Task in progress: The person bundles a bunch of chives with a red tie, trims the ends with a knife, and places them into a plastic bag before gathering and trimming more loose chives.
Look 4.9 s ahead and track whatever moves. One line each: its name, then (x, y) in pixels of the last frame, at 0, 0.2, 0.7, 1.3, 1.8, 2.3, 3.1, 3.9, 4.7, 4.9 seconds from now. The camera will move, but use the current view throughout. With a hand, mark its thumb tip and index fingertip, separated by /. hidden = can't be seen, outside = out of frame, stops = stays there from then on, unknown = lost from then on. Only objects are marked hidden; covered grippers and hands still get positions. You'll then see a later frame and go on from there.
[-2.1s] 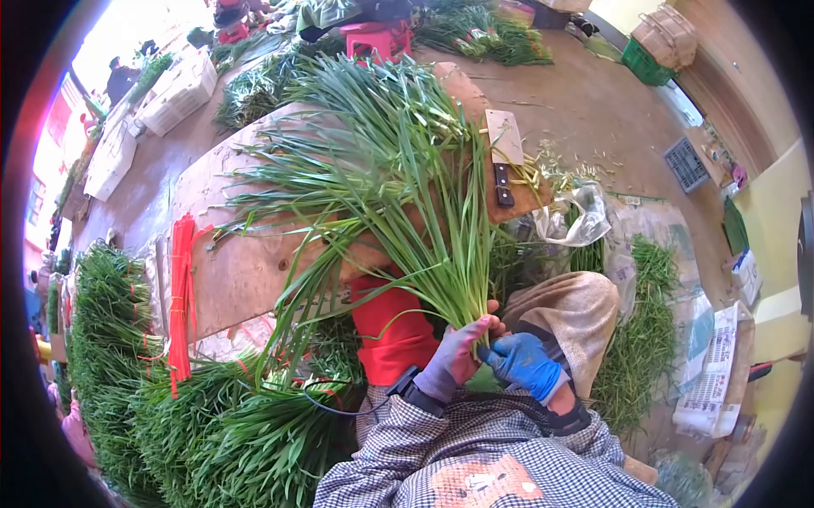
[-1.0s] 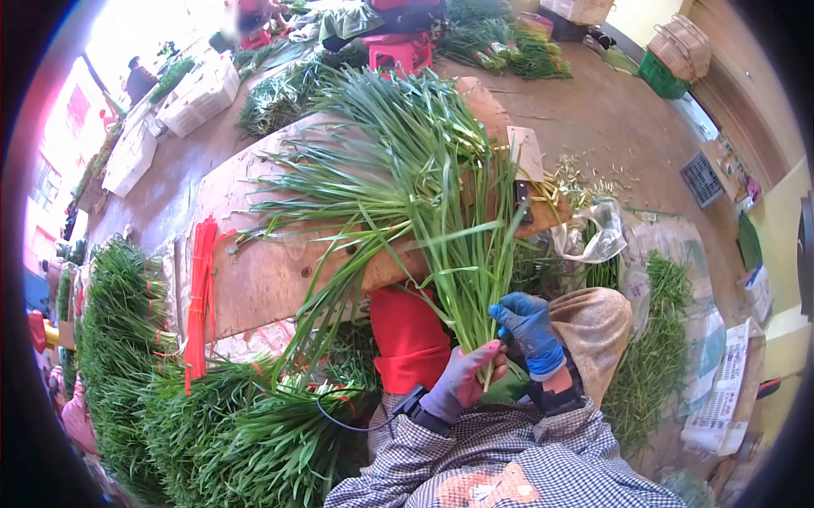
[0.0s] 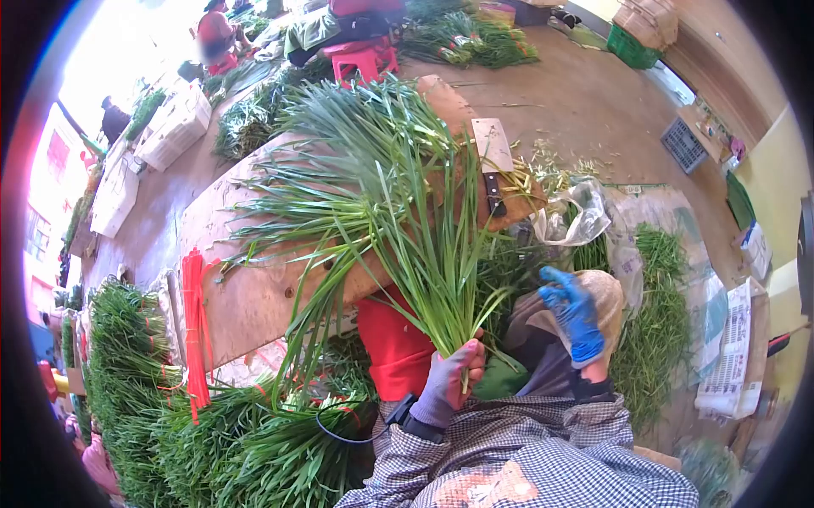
first bunch of green chives: (439, 273) (445, 274) (447, 278) (446, 278) (447, 278) (452, 273) (450, 279) (448, 291) (419, 285) (431, 277)
single chive stalk: hidden hidden hidden hidden hidden hidden hidden (531, 301) (590, 274) (611, 269)
left hand: (475, 343)/(480, 332) (480, 342)/(485, 332) (477, 341)/(482, 334) (467, 338)/(482, 332) (482, 338)/(489, 323) (481, 337)/(491, 327) (462, 348)/(483, 333) (466, 368)/(474, 359) (450, 363)/(455, 347) (450, 364)/(457, 347)
right hand: (540, 294)/(542, 285) (534, 313)/(534, 317) (496, 305)/(501, 314) (503, 296)/(500, 300) (497, 341)/(504, 332) (489, 382)/(493, 375) (571, 354)/(564, 345) (509, 313)/(499, 325) (569, 300)/(568, 302) (594, 297)/(596, 307)

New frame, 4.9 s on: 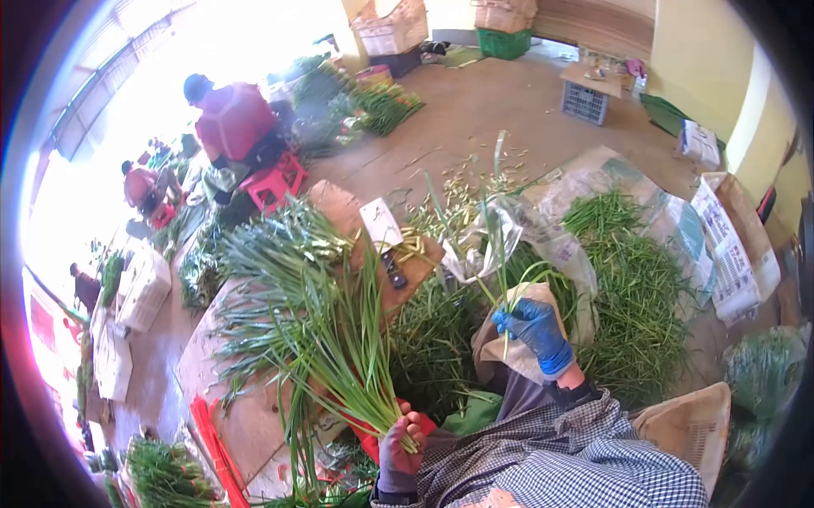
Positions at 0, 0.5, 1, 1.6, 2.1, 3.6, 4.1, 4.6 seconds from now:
first bunch of green chives: (356, 362) (360, 357) (359, 358) (296, 368) (162, 398) (233, 396) stops
second bunch of green chives: (267, 340) (267, 340) (267, 340) (267, 340) (267, 340) (263, 291) (277, 308) (297, 358)
single chive stalk: (504, 286) (525, 276) hidden hidden hidden hidden hidden hidden
left hand: (400, 422)/(404, 406) (403, 418)/(410, 406) (398, 417)/(407, 406) (302, 464)/(308, 442) (201, 434)/(205, 432) (237, 463)/(222, 446) (309, 429)/(294, 395) (300, 366)/(322, 340)
right hand: (497, 318)/(506, 325) (523, 317)/(524, 317) (584, 317)/(576, 321) (421, 386)/(417, 387) (367, 373)/(358, 358) (319, 312)/(316, 304) (339, 360)/(334, 349) (399, 448)/(394, 442)

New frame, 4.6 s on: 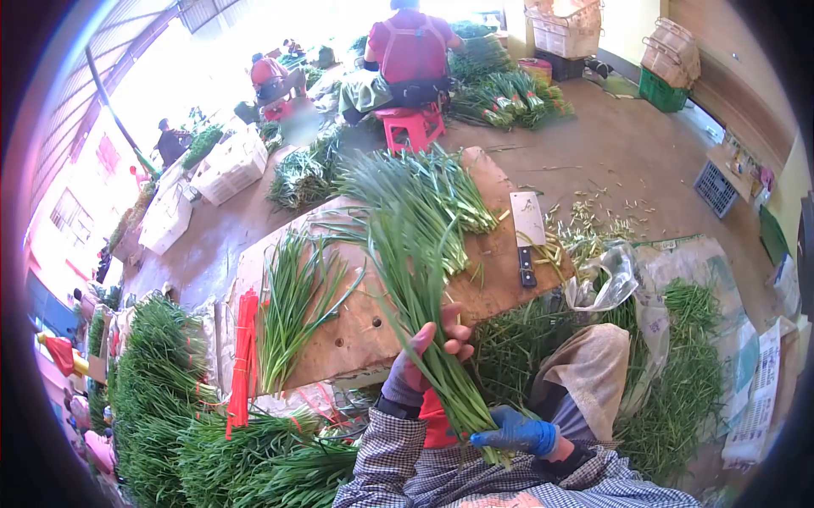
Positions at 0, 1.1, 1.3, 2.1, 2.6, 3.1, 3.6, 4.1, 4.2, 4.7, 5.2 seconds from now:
second bunch of green chives: (426, 317) (386, 247) (354, 228) (430, 310) (384, 371) (405, 391) (412, 410) (402, 418) (405, 420) (409, 437) (399, 439)
left hand: (424, 326)/(453, 309) (410, 268)/(406, 233) (393, 225)/(389, 202) (388, 259)/(408, 241) (335, 394)/(348, 379) (371, 405)/(375, 392) (374, 428)/(369, 409) (365, 435)/(361, 417) (369, 434)/(365, 417) (373, 445)/(365, 436) (360, 447)/(353, 435)
right hand: (471, 442)/(462, 432) (377, 285)/(379, 258) (390, 308)/(390, 257) (528, 342)/(524, 327) (611, 342)/(597, 346) (484, 370)/(481, 357) (503, 372)/(499, 359) (488, 382)/(491, 380) (490, 381)/(498, 385) (534, 364)/(531, 353) (538, 343)/(543, 349)

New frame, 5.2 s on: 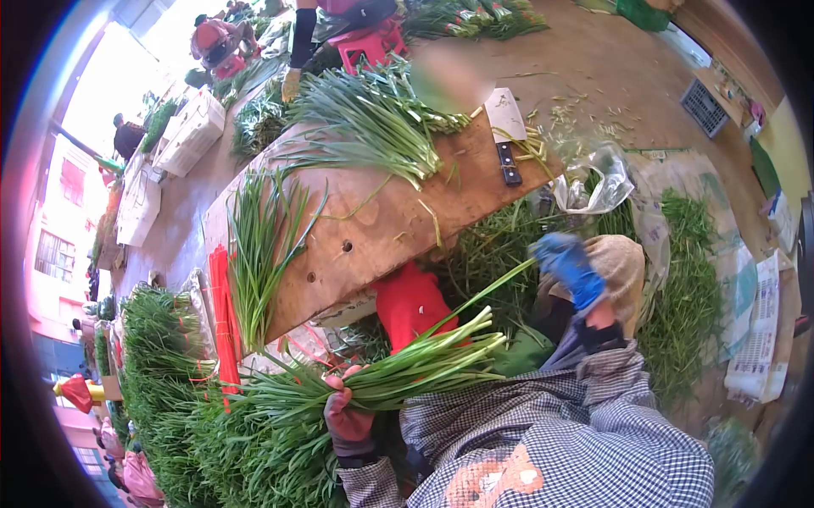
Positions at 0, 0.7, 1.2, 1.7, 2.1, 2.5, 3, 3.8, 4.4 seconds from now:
second bunch of green chives: (394, 376) (372, 359) (376, 357) (381, 356) (377, 358) (377, 357) (382, 354) (385, 347) (392, 348)
left hand: (347, 396)/(337, 383) (328, 392)/(320, 377) (331, 388)/(325, 373) (335, 388)/(328, 372) (333, 389)/(328, 372) (335, 390)/(330, 374) (337, 386)/(332, 369) (340, 382)/(335, 366) (350, 382)/(339, 368)
right hand: (532, 249)/(538, 255) (546, 254)/(551, 257) (462, 307)/(468, 306) (474, 333)/(474, 316) (550, 261)/(548, 239) (469, 308)/(474, 310) (444, 332)/(439, 322) (481, 301)/(482, 290) (457, 304)/(451, 292)

